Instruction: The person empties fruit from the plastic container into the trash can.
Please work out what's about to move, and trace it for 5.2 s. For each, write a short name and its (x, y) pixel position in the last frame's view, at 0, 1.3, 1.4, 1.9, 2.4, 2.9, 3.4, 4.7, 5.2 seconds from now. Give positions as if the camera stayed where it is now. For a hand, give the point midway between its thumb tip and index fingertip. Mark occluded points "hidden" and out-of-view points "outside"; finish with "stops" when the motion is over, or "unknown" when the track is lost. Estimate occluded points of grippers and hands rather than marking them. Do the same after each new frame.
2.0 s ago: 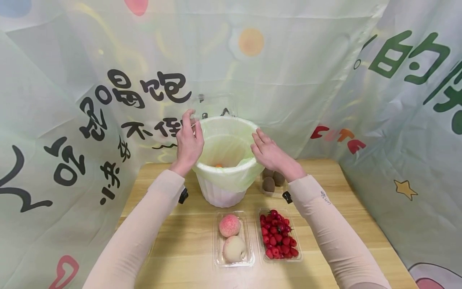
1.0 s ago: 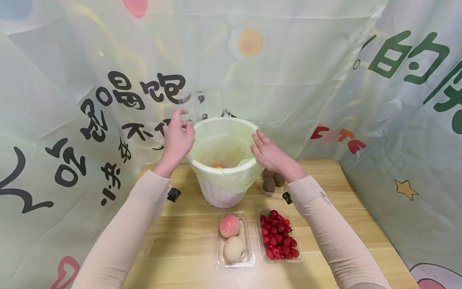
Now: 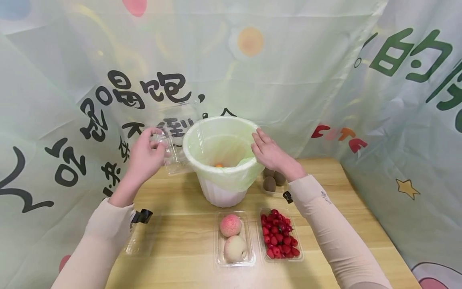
empty clear plastic container: (180, 138) (177, 203) (178, 211) (184, 226) (187, 238) (188, 244) (188, 245) (184, 246) (184, 246)
left hand: (167, 139) (164, 198) (166, 203) (174, 223) (176, 234) (176, 236) (176, 238) (192, 223) (211, 223)

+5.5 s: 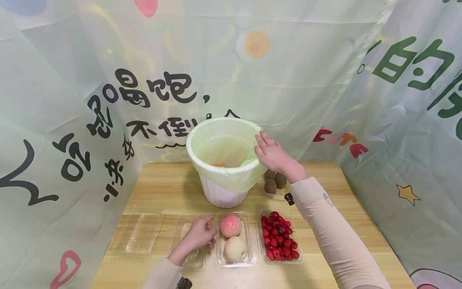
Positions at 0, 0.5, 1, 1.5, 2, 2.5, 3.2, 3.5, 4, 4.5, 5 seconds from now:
clear plastic fruit container: (234, 239) (235, 239) (236, 239) (235, 240) (234, 238) (229, 231) (221, 221) (218, 217) (217, 218) (216, 199) (215, 168)
pink peach: (230, 226) (230, 226) (231, 225) (231, 226) (230, 224) (224, 216) (218, 202) (215, 197) (215, 197) (213, 178) (206, 150)
pale cream pear: (235, 249) (235, 249) (236, 249) (236, 250) (234, 248) (228, 240) (221, 230) (217, 226) (213, 227) (211, 209) (209, 176)
left hand: (219, 224) (220, 226) (220, 228) (221, 231) (219, 231) (213, 222) (205, 208) (203, 202) (202, 199) (199, 183) (195, 158)

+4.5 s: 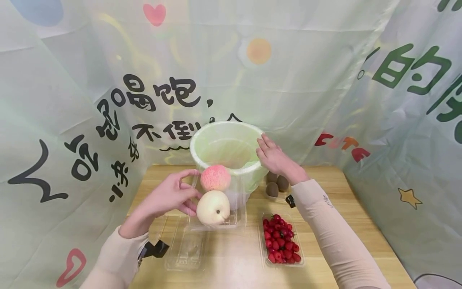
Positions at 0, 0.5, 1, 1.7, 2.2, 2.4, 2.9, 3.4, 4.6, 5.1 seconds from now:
clear plastic fruit container: (218, 199) (218, 169) (218, 144) (216, 131) (219, 130) (217, 129) (217, 130) (216, 130) (217, 129) (214, 127)
pink peach: (216, 179) (209, 152) (207, 129) (208, 119) (211, 119) (210, 118) (211, 121) (211, 122) hidden hidden
pale cream pear: (213, 209) (212, 177) (215, 150) (216, 141) (219, 142) (217, 141) (217, 142) (215, 142) hidden hidden
left hand: (202, 184) (199, 159) (199, 137) (199, 125) (201, 125) (200, 125) (202, 127) (201, 129) (201, 127) (200, 125)

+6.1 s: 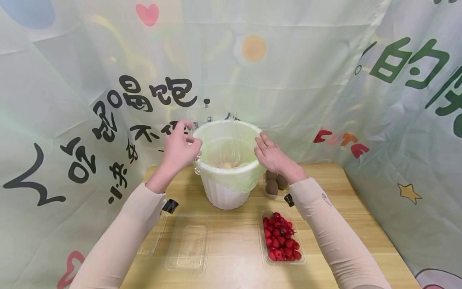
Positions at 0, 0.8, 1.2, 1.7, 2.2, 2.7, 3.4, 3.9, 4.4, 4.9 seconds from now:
clear plastic fruit container: (220, 144) (230, 198) (232, 222) (235, 235) (234, 234) (233, 235) (230, 240) stops
left hand: (199, 134) (213, 186) (220, 210) (224, 224) (221, 224) (220, 226) (218, 228) (219, 229) (215, 226) (173, 156)

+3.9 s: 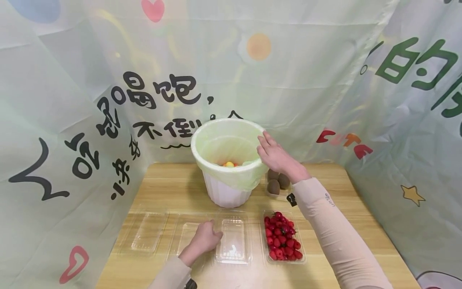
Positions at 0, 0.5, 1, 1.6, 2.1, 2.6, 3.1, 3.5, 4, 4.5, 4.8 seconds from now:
left hand: (220, 228) (217, 224) (176, 153) (199, 125) (211, 126) (209, 131) stops

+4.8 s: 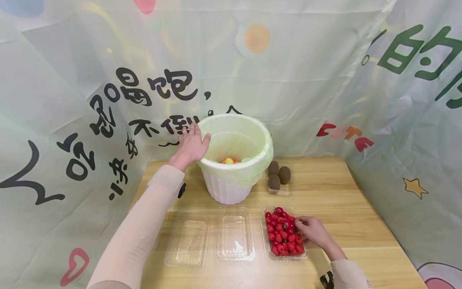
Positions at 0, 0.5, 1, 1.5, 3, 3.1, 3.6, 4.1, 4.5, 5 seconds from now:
clear container of red cherries: (284, 233) (284, 233) (284, 232) (286, 233) (308, 170) (308, 166) (310, 145) (296, 131) (276, 122) (260, 119)
right hand: (299, 224) (300, 227) (302, 228) (304, 229) (329, 168) (330, 163) (331, 143) (315, 127) (296, 119) (280, 114)

